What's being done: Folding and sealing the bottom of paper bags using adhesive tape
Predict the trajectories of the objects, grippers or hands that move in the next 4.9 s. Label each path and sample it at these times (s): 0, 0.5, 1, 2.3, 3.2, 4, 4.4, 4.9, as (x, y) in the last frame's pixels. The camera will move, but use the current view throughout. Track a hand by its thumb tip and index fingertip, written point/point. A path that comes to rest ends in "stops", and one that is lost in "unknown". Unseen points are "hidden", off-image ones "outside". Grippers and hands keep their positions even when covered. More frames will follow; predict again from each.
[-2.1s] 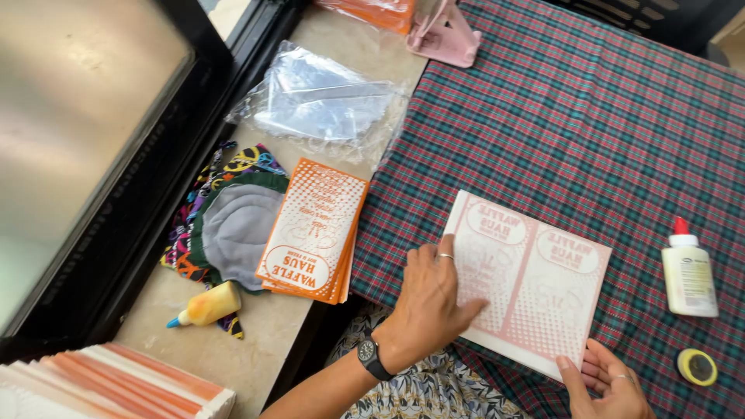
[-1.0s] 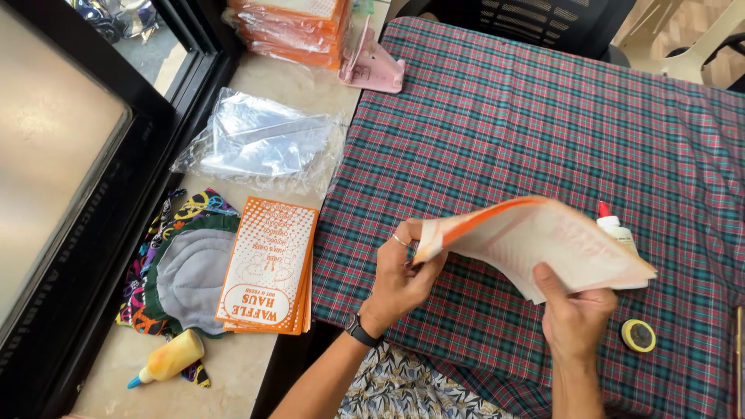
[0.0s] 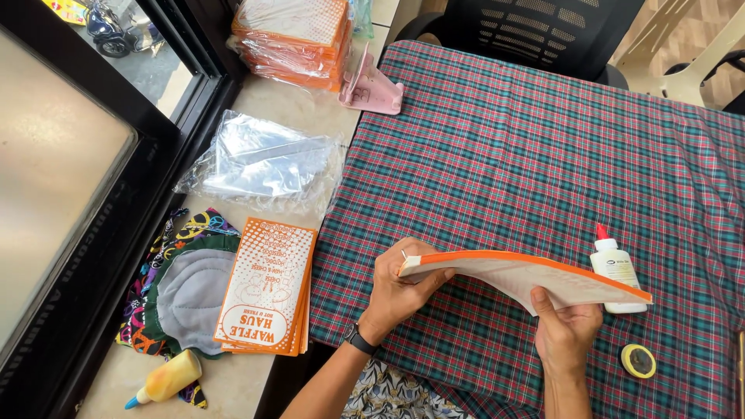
stack of printed Waffle Haus sheets: (524, 277) (520, 264) (479, 306) (471, 295) (476, 289) (471, 295) (473, 293) (477, 288)
left hand: (452, 269)/(446, 263) (449, 265)/(443, 238) (441, 295)/(416, 240) (470, 360)/(448, 373) (473, 361)/(454, 368) (481, 364)/(456, 374) (485, 353)/(455, 375) (483, 352)/(463, 368)
right hand: (536, 290)/(555, 267) (542, 296)/(560, 283) (522, 345)/(527, 329) (476, 372)/(475, 359) (478, 363)/(477, 355) (482, 374)/(480, 363) (489, 372)/(486, 362) (505, 377)/(497, 363)

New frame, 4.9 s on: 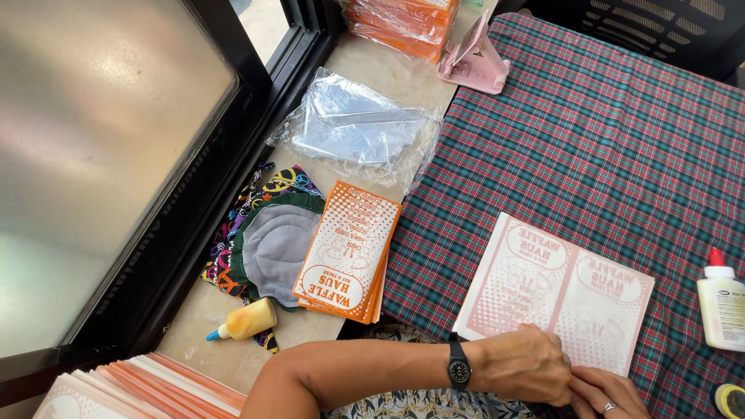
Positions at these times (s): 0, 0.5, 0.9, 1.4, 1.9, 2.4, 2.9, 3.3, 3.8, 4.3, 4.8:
left hand: (561, 364)/(535, 374) (562, 366)/(539, 375) (565, 370)/(539, 379) (559, 366)/(536, 375) (556, 368)/(533, 377) (528, 361)/(524, 363) (541, 376)/(511, 362) (534, 375)/(517, 358) (538, 363)/(526, 367) (547, 361)/(529, 370) (549, 362)/(529, 367)
right hand: (573, 392)/(566, 375) (576, 393)/(569, 378) (574, 397)/(568, 381) (576, 393)/(568, 378) (572, 376)/(565, 370) (570, 379)/(570, 370) (556, 378)/(561, 368) (555, 379)/(559, 365) (561, 370)/(562, 367) (550, 366)/(554, 361) (561, 363)/(551, 362)

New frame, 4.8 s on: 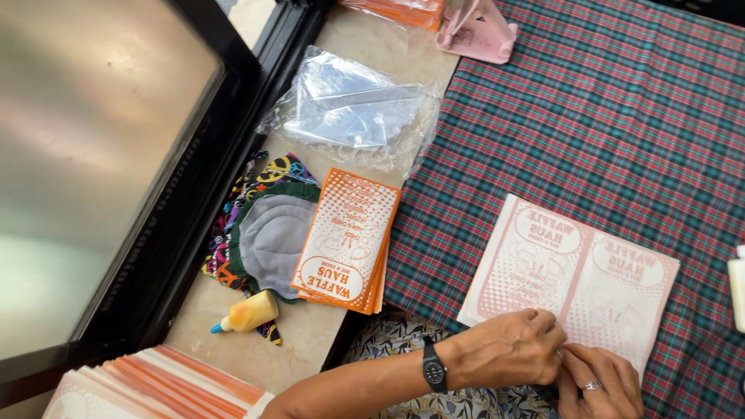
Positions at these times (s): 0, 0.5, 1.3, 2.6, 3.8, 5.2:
stack of printed Waffle Haus sheets: (573, 286) (568, 280) (583, 289) (584, 290) (588, 288) (593, 297)
left hand: (553, 348)/(533, 353) (560, 346)/(539, 352) (486, 320)/(482, 319) (479, 328)/(476, 305) (490, 311)/(477, 309) (494, 301)/(492, 269)
right hand: (567, 349)/(556, 348) (567, 357)/(565, 348) (551, 359)/(556, 352) (552, 363)/(554, 352) (558, 351)/(567, 346) (571, 350)/(567, 343)

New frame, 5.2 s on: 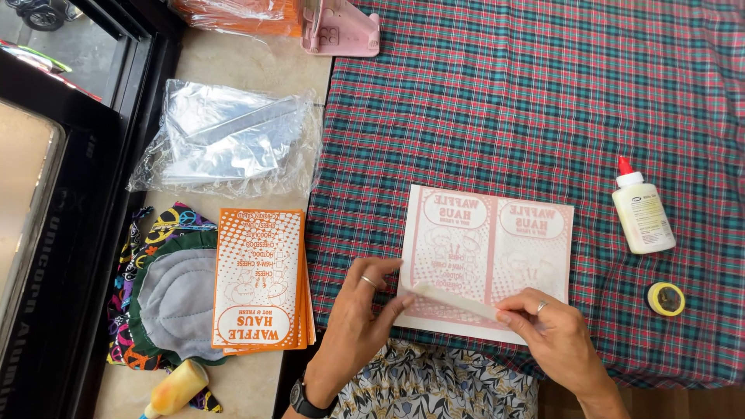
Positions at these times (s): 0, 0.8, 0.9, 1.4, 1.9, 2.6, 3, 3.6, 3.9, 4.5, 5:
thin bunch of printed Waffle Haus sheets: (489, 254) (492, 250) (492, 250) (500, 254) (491, 269) (499, 269) (488, 269) (487, 264) (488, 275) (573, 257) (530, 281)
plain white paper sheet: hidden hidden hidden hidden hidden (419, 126) (487, 101) stops
left hand: (410, 299)/(402, 267) (451, 267)/(433, 255) (453, 267)/(436, 248) (449, 262)/(421, 233) (420, 263)/(423, 273) (363, 113)/(350, 129) (433, 82)/(381, 55) (403, 260)/(408, 304) (423, 267)/(433, 274) (438, 278)/(452, 255) (434, 285)/(433, 264)
right hand: (500, 318)/(496, 312) (530, 304)/(528, 293) (531, 306)/(529, 293) (527, 315)/(526, 307) (505, 341)/(508, 328) (515, 336)/(517, 328) (505, 335)/(500, 324) (515, 333)/(515, 324) (507, 346)/(507, 334) (576, 304)/(604, 292) (547, 312)/(566, 296)

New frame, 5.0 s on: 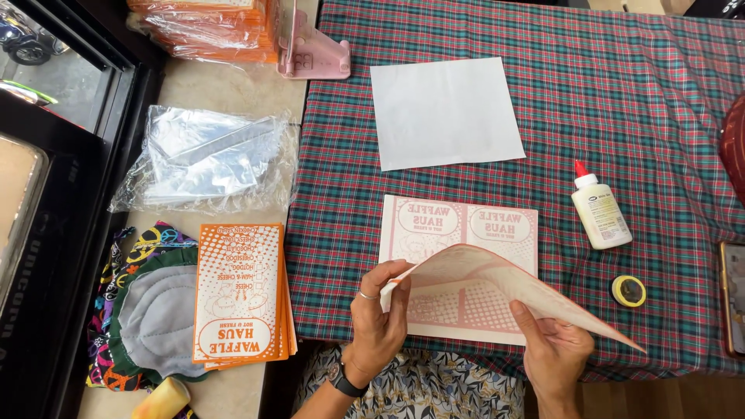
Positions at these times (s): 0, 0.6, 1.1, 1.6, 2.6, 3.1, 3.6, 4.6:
thin bunch of printed Waffle Haus sheets: (495, 277) (465, 262) (462, 266) (460, 266) (460, 264) (458, 264) (449, 296) (492, 270)
left hand: (404, 285)/(400, 263) (397, 264)/(383, 228) (435, 329)/(447, 322) (441, 329)/(445, 324) (385, 327)/(380, 316) (381, 322)/(368, 303) (386, 304)/(387, 312) (411, 278)/(409, 254)
right hand: (517, 307)/(534, 291) (521, 307)/(525, 290) (520, 311)/(528, 289) (457, 331)/(460, 325) (449, 332)/(453, 325) (457, 336)/(458, 327) (485, 364)/(513, 304) (524, 293)/(544, 277)

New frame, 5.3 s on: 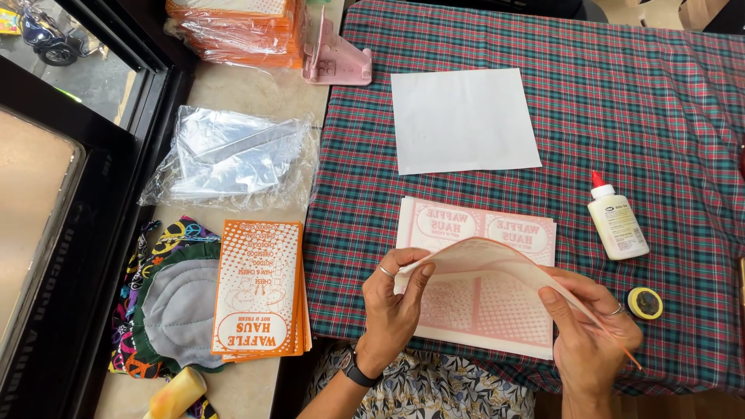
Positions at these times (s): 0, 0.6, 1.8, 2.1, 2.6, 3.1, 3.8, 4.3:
thin bunch of printed Waffle Haus sheets: (503, 272) (495, 275) (507, 272) (525, 274) (514, 274) (503, 276) (500, 269) (517, 268)
left hand: (429, 269)/(424, 253) (428, 273)/(422, 257) (424, 270)/(427, 257) (434, 259)/(432, 264) (417, 278)/(415, 257) (413, 293)/(408, 292) (408, 294)/(411, 270) (441, 335)/(399, 255)
right hand: (546, 290)/(561, 278) (540, 295)/(552, 285) (549, 297)/(563, 285) (573, 293)/(597, 273) (564, 293)/(577, 272) (558, 294)/(568, 274) (558, 311)/(563, 302) (578, 316)/(587, 300)

